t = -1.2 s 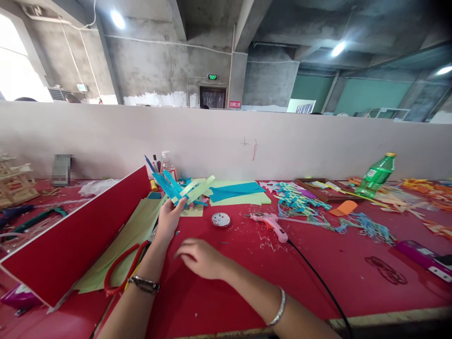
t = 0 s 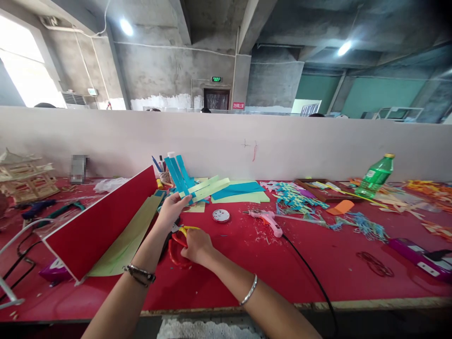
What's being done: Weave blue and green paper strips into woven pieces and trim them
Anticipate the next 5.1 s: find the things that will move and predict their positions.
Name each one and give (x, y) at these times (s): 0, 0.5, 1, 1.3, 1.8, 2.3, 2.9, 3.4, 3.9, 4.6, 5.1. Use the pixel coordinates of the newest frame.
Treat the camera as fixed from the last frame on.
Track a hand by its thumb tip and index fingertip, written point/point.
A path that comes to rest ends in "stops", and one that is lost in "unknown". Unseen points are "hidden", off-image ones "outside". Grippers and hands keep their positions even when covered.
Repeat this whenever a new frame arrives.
blue and green woven paper piece: (186, 193) (173, 185) (194, 199) (196, 203) (192, 203) (194, 204) (194, 205) (194, 204) (191, 202) (196, 200) (197, 200)
scissors with red and yellow handles: (177, 233) (229, 210) (233, 217) (229, 222) (232, 222) (232, 222) (232, 224) (232, 223) (241, 212) (232, 223) (232, 222)
left hand: (193, 195)/(192, 195) (178, 186)/(176, 186) (199, 200)/(198, 199) (199, 202)/(198, 203) (197, 201)/(196, 201) (200, 202)/(199, 201) (200, 203)/(199, 203) (200, 203)/(198, 202) (199, 205)/(196, 207) (199, 202)/(195, 210) (200, 202)/(198, 204)
right hand: (184, 250)/(187, 237) (229, 215)/(231, 216) (231, 228)/(234, 223) (228, 232)/(230, 222) (233, 231)/(233, 219) (233, 231)/(232, 220) (234, 232)/(234, 226) (234, 231)/(236, 229) (239, 221)/(240, 216) (232, 232)/(232, 221) (233, 231)/(232, 220)

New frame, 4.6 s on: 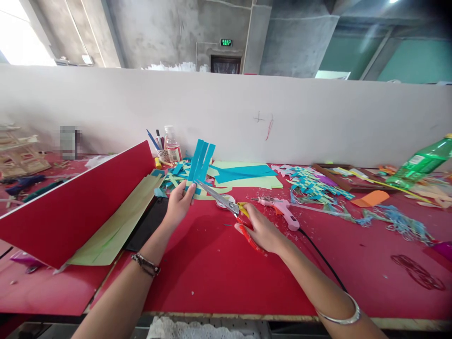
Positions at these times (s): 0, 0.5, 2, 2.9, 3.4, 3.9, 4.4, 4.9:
blue and green woven paper piece: (194, 183) (195, 182) (194, 185) (193, 185) (188, 184) (181, 179) (198, 168) (195, 175)
scissors with red and yellow handles: (237, 212) (238, 211) (239, 210) (240, 210) (249, 203) (266, 193) (256, 200) (246, 213)
left hand: (198, 186)/(192, 194) (198, 186)/(197, 188) (198, 187)/(198, 191) (199, 187)/(198, 192) (194, 184)/(192, 187) (186, 179)/(189, 178) (203, 182)/(197, 181) (192, 182)/(186, 177)
right hand: (237, 224)/(237, 210) (238, 222)/(237, 208) (239, 223)/(236, 209) (240, 221)/(237, 213) (245, 212)/(252, 215) (260, 202)/(253, 204) (251, 212)/(255, 213) (244, 226)/(252, 221)

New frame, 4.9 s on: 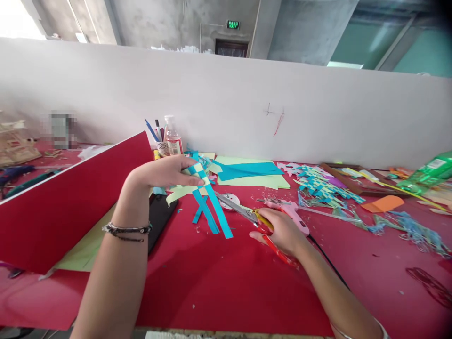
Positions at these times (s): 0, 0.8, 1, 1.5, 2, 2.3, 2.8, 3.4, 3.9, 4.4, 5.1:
blue and green woven paper piece: (199, 174) (200, 177) (199, 178) (199, 177) (201, 178) (203, 178) (205, 179) (205, 179) (203, 178) (205, 172) (193, 166)
scissors with red and yellow handles: (254, 218) (255, 221) (255, 221) (254, 221) (251, 220) (252, 220) (252, 220) (251, 221) (251, 223) (258, 211) (264, 208)
left hand: (195, 182)/(188, 176) (203, 185)/(190, 185) (203, 184)/(189, 184) (203, 183)/(187, 181) (204, 180)/(186, 179) (205, 181)/(191, 181) (209, 184)/(196, 184) (208, 185)/(197, 185) (207, 183)/(191, 183) (205, 174)/(206, 175) (200, 160)/(208, 142)
right hand: (251, 232)/(260, 226) (250, 235)/(261, 230) (251, 235)/(264, 231) (252, 235)/(266, 233) (251, 238)/(254, 224) (250, 236)/(253, 222) (247, 236)/(249, 222) (247, 237)/(247, 220) (247, 237)/(257, 232) (252, 220)/(262, 222) (254, 215)/(266, 219)

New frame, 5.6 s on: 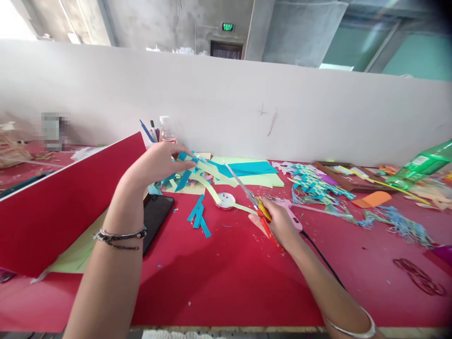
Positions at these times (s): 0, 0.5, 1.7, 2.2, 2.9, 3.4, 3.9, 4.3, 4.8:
blue and green woven paper piece: (191, 165) (195, 171) hidden (194, 179) (194, 173) (196, 172) (196, 171) (200, 173) (200, 174)
scissors with red and yellow handles: (258, 207) (252, 211) (249, 213) (249, 214) stops
left hand: (195, 164)/(191, 161) (197, 167)/(203, 164) unknown
right hand: (250, 215)/(262, 216) (248, 222)/(253, 215) (248, 226)/(246, 215) (247, 229)/(247, 219) (246, 228)/(252, 221) (245, 231)/(246, 218) (246, 228)/(248, 218) (245, 228)/(246, 219) (244, 228)/(243, 216)

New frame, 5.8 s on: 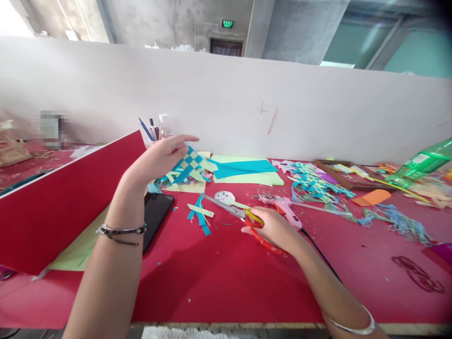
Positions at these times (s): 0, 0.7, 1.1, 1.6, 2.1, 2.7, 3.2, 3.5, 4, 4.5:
blue and green woven paper piece: (191, 164) (180, 177) (174, 185) (210, 250) (228, 222) (235, 214) stops
scissors with red and yellow handles: (244, 216) (243, 220) (259, 255) stops
right hand: (243, 227)/(248, 223) (243, 234)/(245, 219) (268, 269)/(260, 249) (262, 246)/(253, 228) (237, 218)/(233, 213) (244, 211)/(241, 206) (242, 213)/(240, 209) stops

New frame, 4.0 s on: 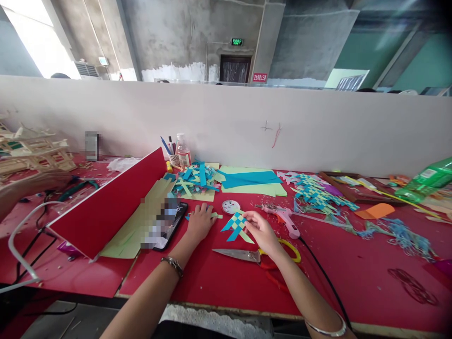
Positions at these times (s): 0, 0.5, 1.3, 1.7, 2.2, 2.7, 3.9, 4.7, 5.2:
bunch of blue and green paper offcuts: (212, 216) (214, 217) (199, 223) (195, 226) (187, 218) (198, 216) (202, 220) (188, 179) hidden
pale green paper strip: (248, 216) (248, 216) (248, 216) (248, 216) (248, 216) (248, 216) (211, 212) hidden hidden
left hand: (215, 216)/(213, 210) (212, 216)/(212, 217) (205, 213)/(201, 205) (196, 208)/(195, 202) (186, 203)/(185, 198) (204, 207)/(207, 210) (209, 213)/(210, 217) (187, 168)/(189, 182) unknown
right hand: (244, 221)/(243, 218) (244, 221)/(243, 218) (244, 225)/(239, 222) (203, 241)/(201, 218) (209, 217)/(208, 221) (207, 220)/(204, 218) (210, 211)/(211, 214) (223, 233)/(221, 238) (221, 239)/(221, 243)

